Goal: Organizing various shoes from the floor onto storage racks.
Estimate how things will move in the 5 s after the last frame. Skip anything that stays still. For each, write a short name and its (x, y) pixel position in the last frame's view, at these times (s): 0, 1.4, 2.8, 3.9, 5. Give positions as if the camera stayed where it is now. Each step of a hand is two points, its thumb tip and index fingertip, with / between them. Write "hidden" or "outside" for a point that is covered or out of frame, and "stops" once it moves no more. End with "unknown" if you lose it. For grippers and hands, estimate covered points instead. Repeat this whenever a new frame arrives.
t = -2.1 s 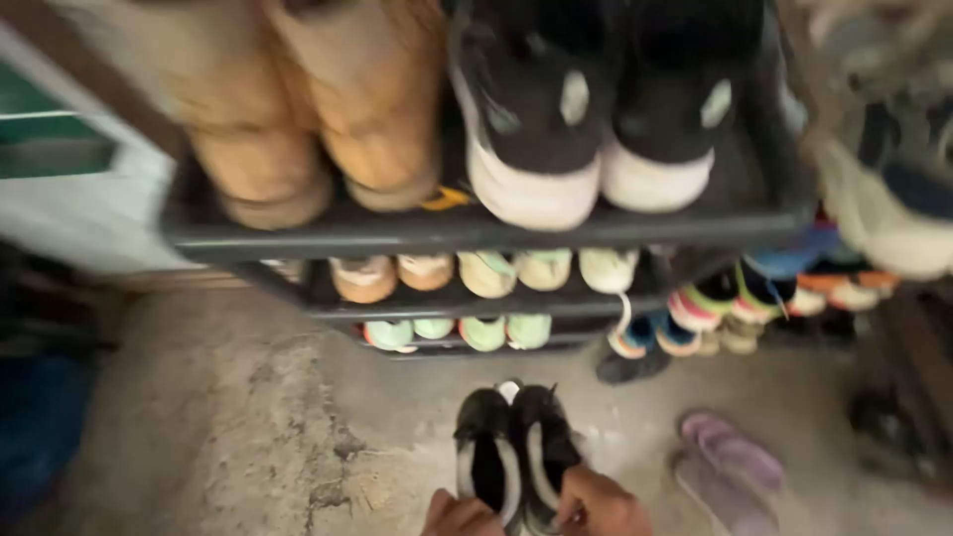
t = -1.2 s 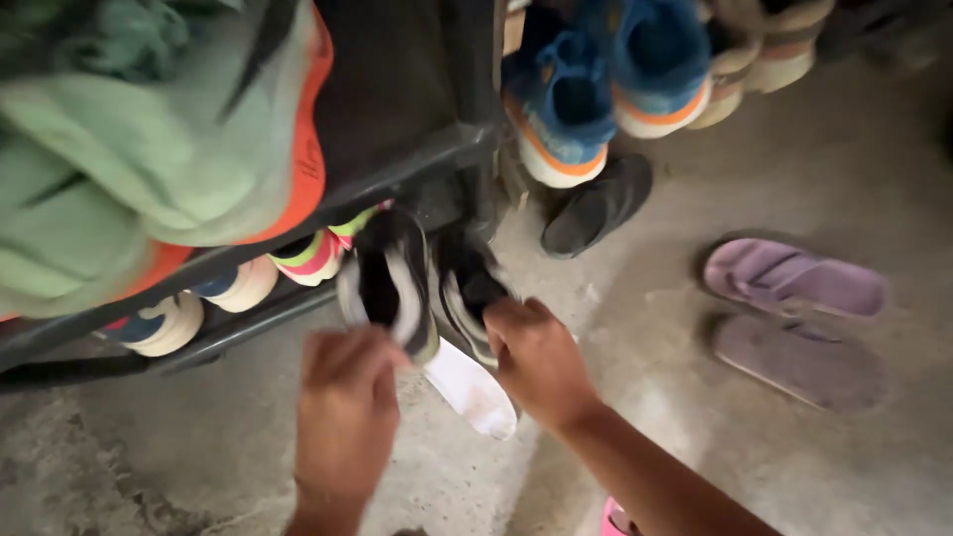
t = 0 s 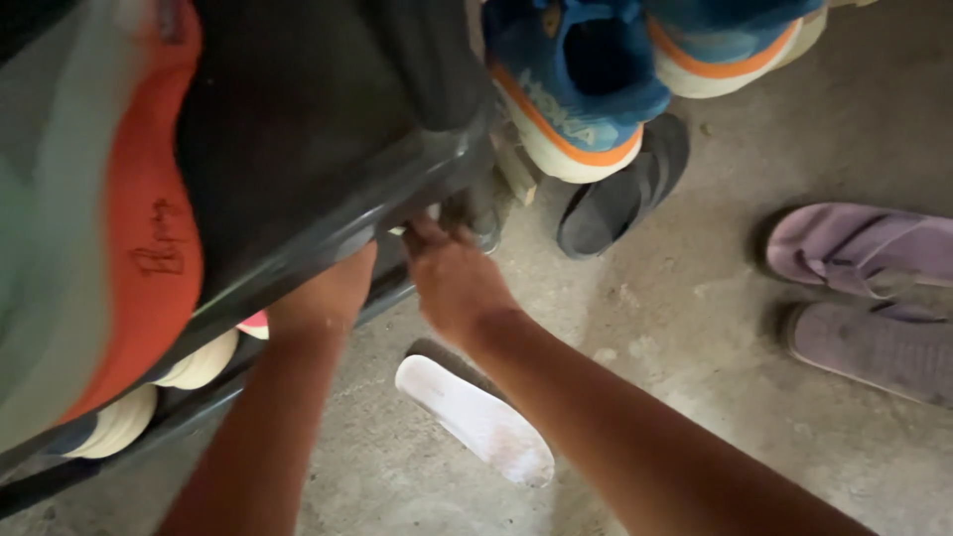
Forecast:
left hand: (352, 212)/(339, 205) (475, 350)/(436, 263) unknown
right hand: (434, 275)/(404, 230) (694, 286)/(593, 260) unknown

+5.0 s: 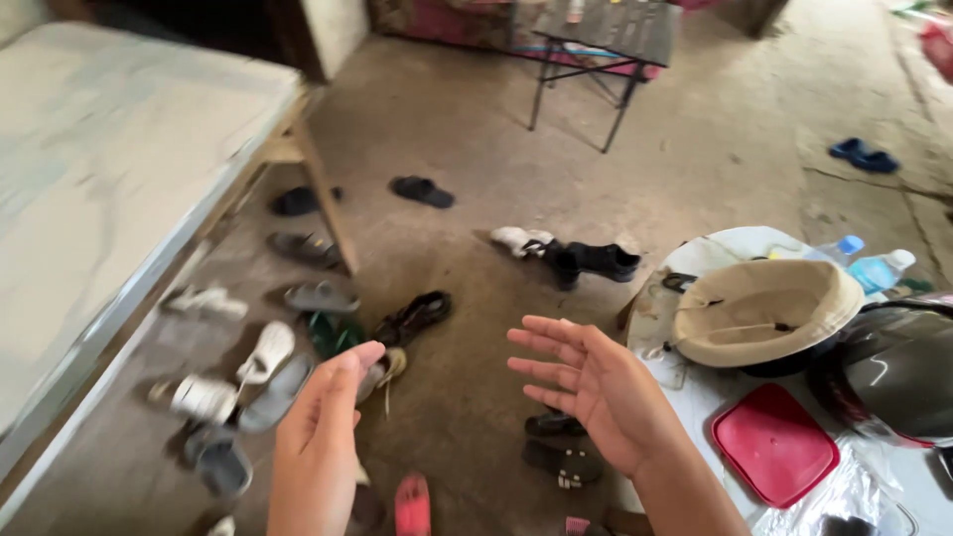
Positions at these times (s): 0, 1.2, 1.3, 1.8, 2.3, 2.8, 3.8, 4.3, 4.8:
black lace-up sneaker: (603, 261) (603, 261) (603, 261) (603, 261) (603, 261) (604, 258) (591, 243) (573, 250) (606, 318)
black lace-up sneaker: (560, 264) (560, 264) (560, 264) (560, 264) (555, 249) (592, 266) (614, 263) (603, 250) (596, 335)
left hand: (343, 367)/(371, 350) (554, 119)/(553, 136) (561, 130)/(560, 147) (582, 200)/(576, 209) (599, 240)/(591, 247) (617, 271)/(625, 273) (580, 224)/(594, 226) (541, 226)/(566, 232) (575, 271)/(602, 291)
right hand: (581, 328)/(529, 325) (602, 163)/(585, 171) (602, 167)/(588, 175) (578, 246)/(578, 247) (570, 280)/(569, 274) (595, 261)/(594, 262) (602, 262)/(608, 260) (585, 235)/(603, 233) (595, 323)/(616, 334)

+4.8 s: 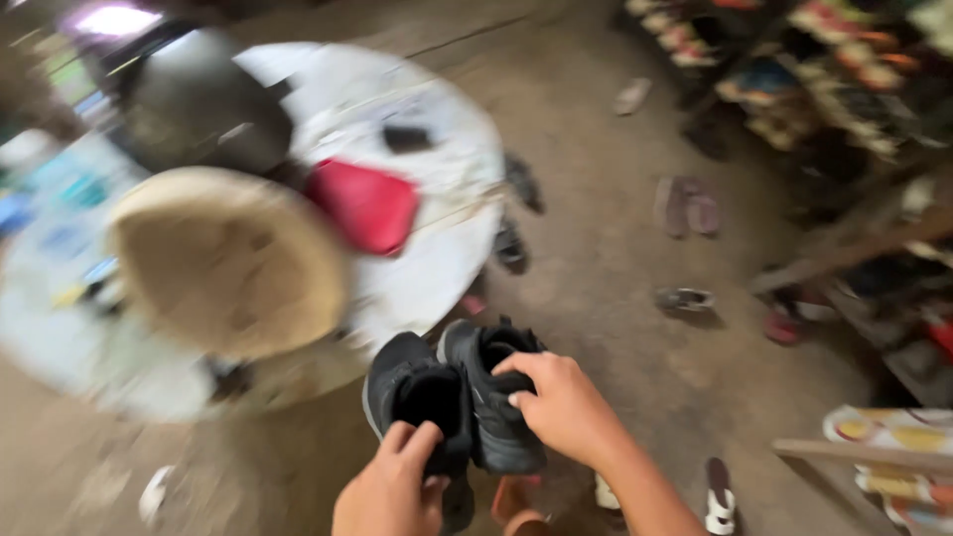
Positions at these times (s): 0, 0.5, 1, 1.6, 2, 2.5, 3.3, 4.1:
black lace-up sneaker: (417, 402) (775, 161) outside outside outside outside outside outside
black lace-up sneaker: (494, 390) (830, 179) outside outside outside outside outside outside
left hand: (441, 486)/(440, 429) (751, 221)/(759, 185) (853, 1)/outside outside outside outside outside outside
right hand: (516, 399)/(501, 369) (825, 199)/(821, 168) (904, 27)/outside outside outside outside outside outside

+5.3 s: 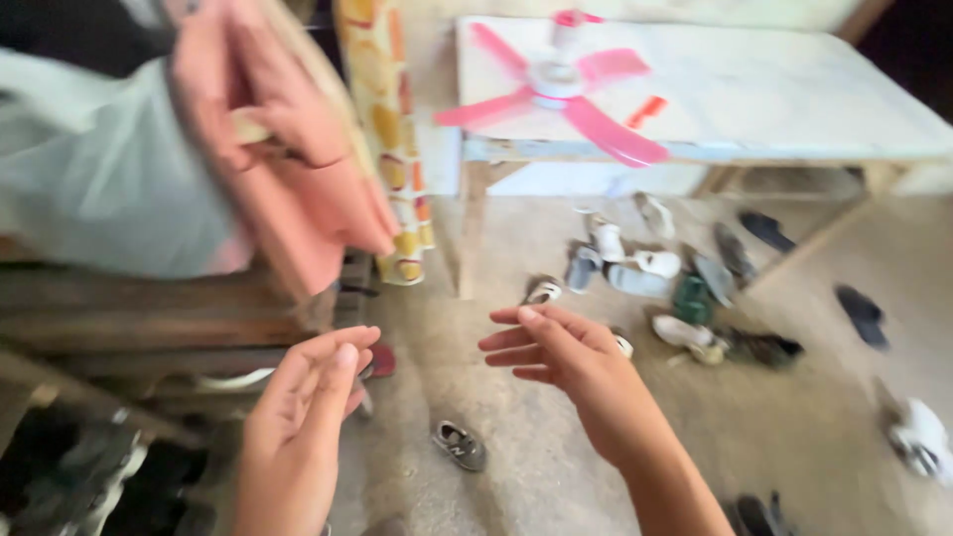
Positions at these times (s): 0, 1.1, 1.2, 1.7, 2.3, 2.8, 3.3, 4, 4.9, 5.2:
left hand: (346, 353)/(368, 338) (841, 373)/(836, 391) (896, 373)/(886, 394) outside outside outside outside outside outside unknown
right hand: (532, 313)/(493, 320) outside outside outside outside outside outside outside unknown

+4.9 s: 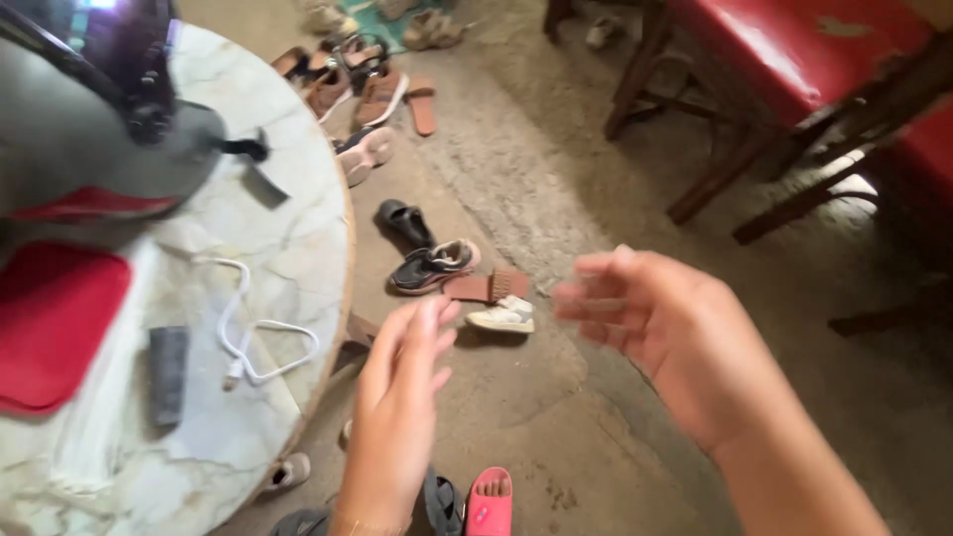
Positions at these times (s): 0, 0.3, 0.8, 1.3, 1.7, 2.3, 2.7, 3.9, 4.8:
cream strap sneaker: hidden hidden (275, 134) (275, 134) (275, 134) (275, 134) (275, 134) (271, 130) (301, 120)
cream strap sneaker: hidden hidden (257, 115) (257, 115) (257, 115) (257, 115) (257, 115) (257, 115) (275, 128)
white sneaker with red heel: hidden (324, 32) (324, 32) (324, 32) (324, 32) (324, 32) (324, 32) (313, 16) (323, 29)
left hand: (412, 340)/(438, 322) (459, 141)/(479, 149) outside outside outside outside outside (303, 123)/(289, 130) (309, 123)/(307, 120)
right hand: (629, 256)/(581, 271) (675, 28)/(603, 65) outside outside outside outside outside (322, 44)/(309, 34) (310, 139)/(295, 137)

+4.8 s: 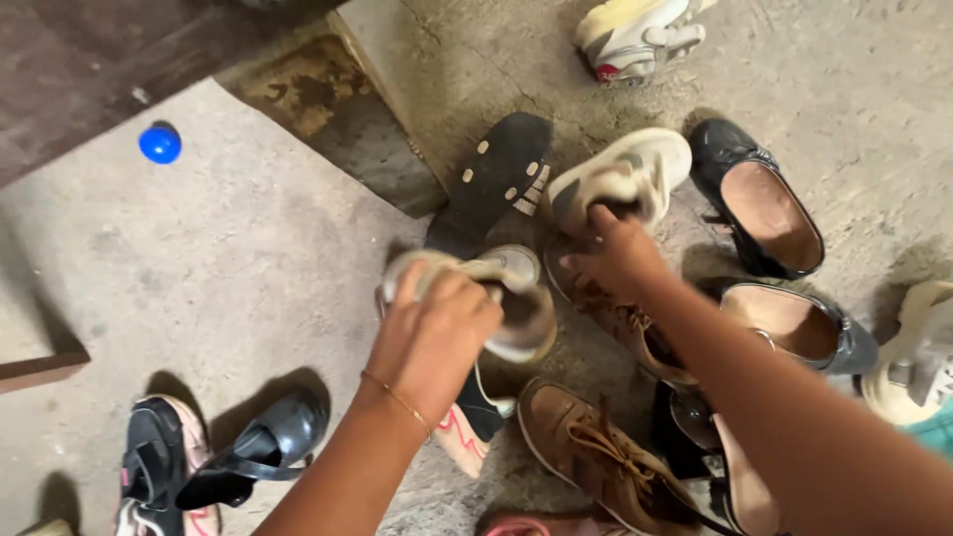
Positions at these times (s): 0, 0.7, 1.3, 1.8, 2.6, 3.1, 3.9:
cream strap sneaker: (474, 302) (463, 323) (447, 323) (449, 332) (401, 357) hidden hidden
cream strap sneaker: (621, 179) (525, 318) (515, 314) (520, 320) (496, 353) hidden hidden
left hand: (476, 320)/(494, 311) (467, 423)/(475, 335) (503, 410)/(518, 387) (507, 393)/(504, 372) (462, 445)/(484, 445) unknown
right hand: (571, 259)/(590, 223) (516, 423)/(490, 371) (538, 406)/(536, 383) (569, 451)/(556, 409) (505, 462)/(491, 433) unknown

